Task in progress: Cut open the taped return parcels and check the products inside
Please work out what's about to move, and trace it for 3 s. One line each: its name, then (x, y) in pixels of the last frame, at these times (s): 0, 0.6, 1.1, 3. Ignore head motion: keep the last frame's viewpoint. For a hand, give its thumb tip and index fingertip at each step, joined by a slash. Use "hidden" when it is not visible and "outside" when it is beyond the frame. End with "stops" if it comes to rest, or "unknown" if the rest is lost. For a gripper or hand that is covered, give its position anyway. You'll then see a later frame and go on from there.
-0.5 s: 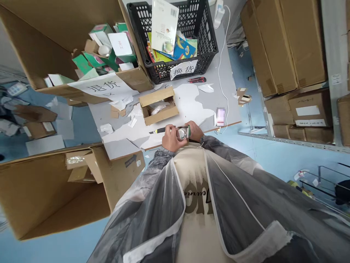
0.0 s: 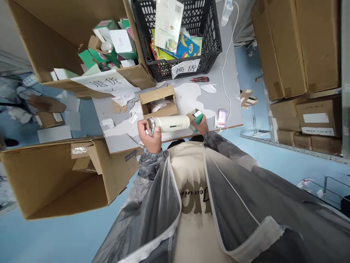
white bottle with silver cap: (168, 125) (186, 131) (199, 126) (213, 118)
green product box: (197, 118) (190, 113) stops
left hand: (161, 122)/(151, 127) (173, 119)/(178, 125) (188, 127)/(198, 132) (206, 112)/(209, 115)
right hand: (191, 119)/(196, 114) (194, 130)/(191, 124) (195, 126)/(199, 119) (212, 112)/(210, 109)

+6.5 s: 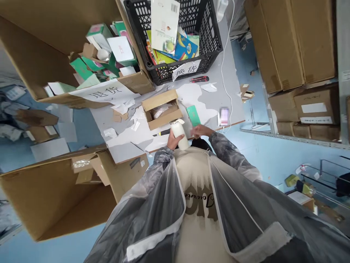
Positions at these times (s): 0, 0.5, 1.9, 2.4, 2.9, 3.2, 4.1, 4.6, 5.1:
white bottle with silver cap: (180, 136) (167, 138) (162, 147) (149, 140) (165, 133) (195, 124) (182, 132) (176, 136) (97, 103)
green product box: (194, 116) hidden (200, 119) (196, 120) (194, 122) (206, 118) (202, 132) (186, 129) (97, 90)
left hand: (185, 133)/(178, 125) (171, 135)/(166, 128) (184, 151)/(162, 129) (155, 151)/(144, 119) (184, 140)/(169, 117) (212, 136)/(199, 115) (208, 132)/(198, 124) (194, 149)/(164, 129) (107, 109)/(71, 93)

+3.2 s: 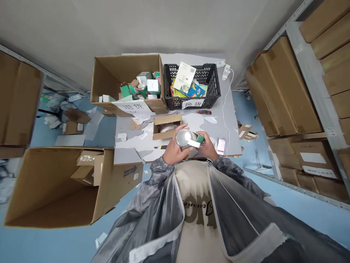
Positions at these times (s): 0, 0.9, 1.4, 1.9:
white bottle with silver cap: (185, 138) (174, 143) (169, 145) (126, 111)
green product box: (199, 140) (197, 146) (175, 134) (119, 101)
left hand: (195, 148)/(190, 133) (196, 149)/(191, 142) (178, 155)/(159, 133) (130, 115)/(115, 102)
right hand: (197, 148)/(195, 135) (190, 159)/(187, 148) (173, 150)/(173, 137) (132, 115)/(138, 98)

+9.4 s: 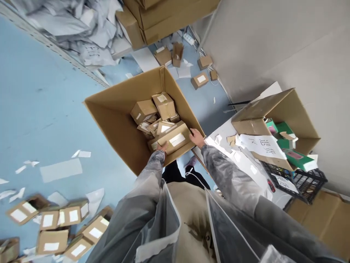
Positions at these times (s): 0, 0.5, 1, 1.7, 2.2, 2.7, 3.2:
taped cardboard parcel with white labels: (175, 142) (171, 139) (161, 128) (217, 171) (250, 190) (249, 178) (246, 179)
right hand: (189, 133)/(187, 130) (182, 136)/(183, 133) (185, 139)/(184, 133) (230, 193)/(228, 185) (258, 209)/(260, 200) (255, 191)/(253, 189) (258, 192)/(252, 192)

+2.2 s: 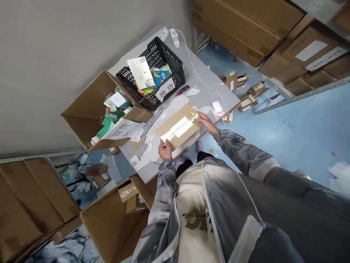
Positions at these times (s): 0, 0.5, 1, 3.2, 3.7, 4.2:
taped cardboard parcel with white labels: (179, 128) (177, 118) (180, 120) (188, 123) (195, 128) (194, 127)
left hand: (166, 141)/(163, 138) (164, 127)/(161, 127) (165, 124)/(168, 128) (176, 133)/(180, 134) unknown
right hand: (197, 120)/(193, 112) (191, 110)/(192, 107) (192, 106)/(196, 108) (200, 110)/(202, 114) (202, 113)/(204, 117) (203, 106)/(200, 115)

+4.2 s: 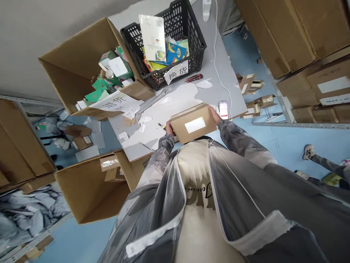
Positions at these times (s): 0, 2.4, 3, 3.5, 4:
taped cardboard parcel with white labels: (193, 123) (191, 128) (188, 111) (185, 104) (185, 103)
left hand: (169, 119)/(176, 121) (176, 122)/(175, 124) (179, 122)/(166, 112) (176, 119)/(170, 115) (171, 101)/(166, 105)
right hand: (210, 105)/(203, 113) (201, 115)/(200, 116) (203, 117)/(202, 103) (205, 104)/(202, 100) (198, 90)/(196, 96)

